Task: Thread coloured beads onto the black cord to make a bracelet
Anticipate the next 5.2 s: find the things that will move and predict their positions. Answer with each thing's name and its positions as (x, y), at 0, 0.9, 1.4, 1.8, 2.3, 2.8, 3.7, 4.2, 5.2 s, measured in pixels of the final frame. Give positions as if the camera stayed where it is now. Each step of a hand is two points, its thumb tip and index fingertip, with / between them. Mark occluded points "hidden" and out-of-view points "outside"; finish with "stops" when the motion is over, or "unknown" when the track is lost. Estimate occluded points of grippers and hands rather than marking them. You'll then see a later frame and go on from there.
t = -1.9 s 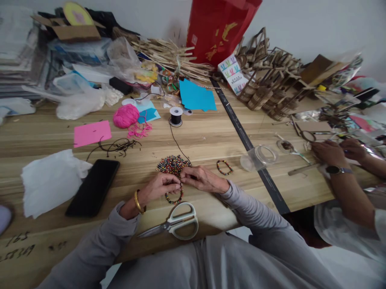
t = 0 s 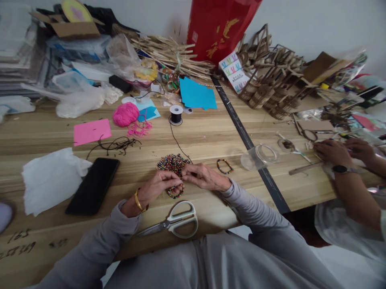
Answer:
beaded bracelet on black cord: (175, 191) (174, 190) (173, 187) (172, 182) (173, 182) (179, 180) (184, 180) (186, 181) (185, 177)
left hand: (183, 182)/(180, 187) (183, 181)/(178, 182) (181, 179)/(177, 181) (180, 177)/(176, 179) (178, 177)/(174, 177) (183, 188)/(178, 187) (179, 185)/(182, 189) (179, 184)/(183, 186) (181, 181)/(183, 184)
right hand: (184, 178)/(185, 181) (185, 185)/(184, 187) (183, 187)/(180, 189) (182, 183)/(183, 185) (181, 184)/(181, 185) (188, 186)/(179, 175) (184, 185)/(181, 181) (182, 178)/(180, 176) (182, 177)/(183, 173)

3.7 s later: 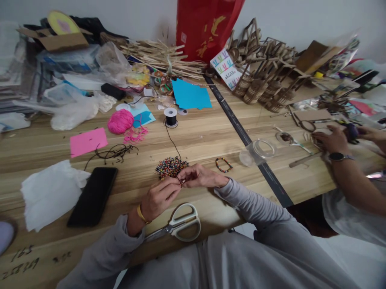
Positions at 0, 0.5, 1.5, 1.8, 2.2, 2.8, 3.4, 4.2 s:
left hand: (178, 189)/(182, 192) (178, 187)/(181, 189) (180, 184)/(181, 186) (178, 181)/(177, 184) (180, 181)/(177, 184) (183, 187)/(180, 188) stops
right hand: (183, 188)/(180, 184) (180, 181)/(179, 179) (180, 180)/(180, 176) (180, 179)/(179, 178) (182, 180)/(180, 182) (182, 184)/(180, 185) (190, 164)/(188, 160) (183, 185)/(178, 187)

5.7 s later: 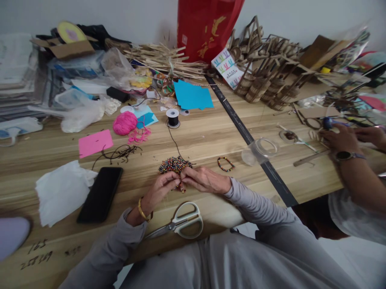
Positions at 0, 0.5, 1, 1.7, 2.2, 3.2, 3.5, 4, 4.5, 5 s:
right hand: (184, 182)/(183, 183) (184, 179)/(183, 181) (184, 182)/(182, 182) (184, 181)/(180, 175) (183, 180)/(180, 182) (183, 187)/(181, 190) (183, 183)/(181, 184) (183, 178)/(183, 181) (183, 180)/(182, 182) (183, 179)/(181, 176)

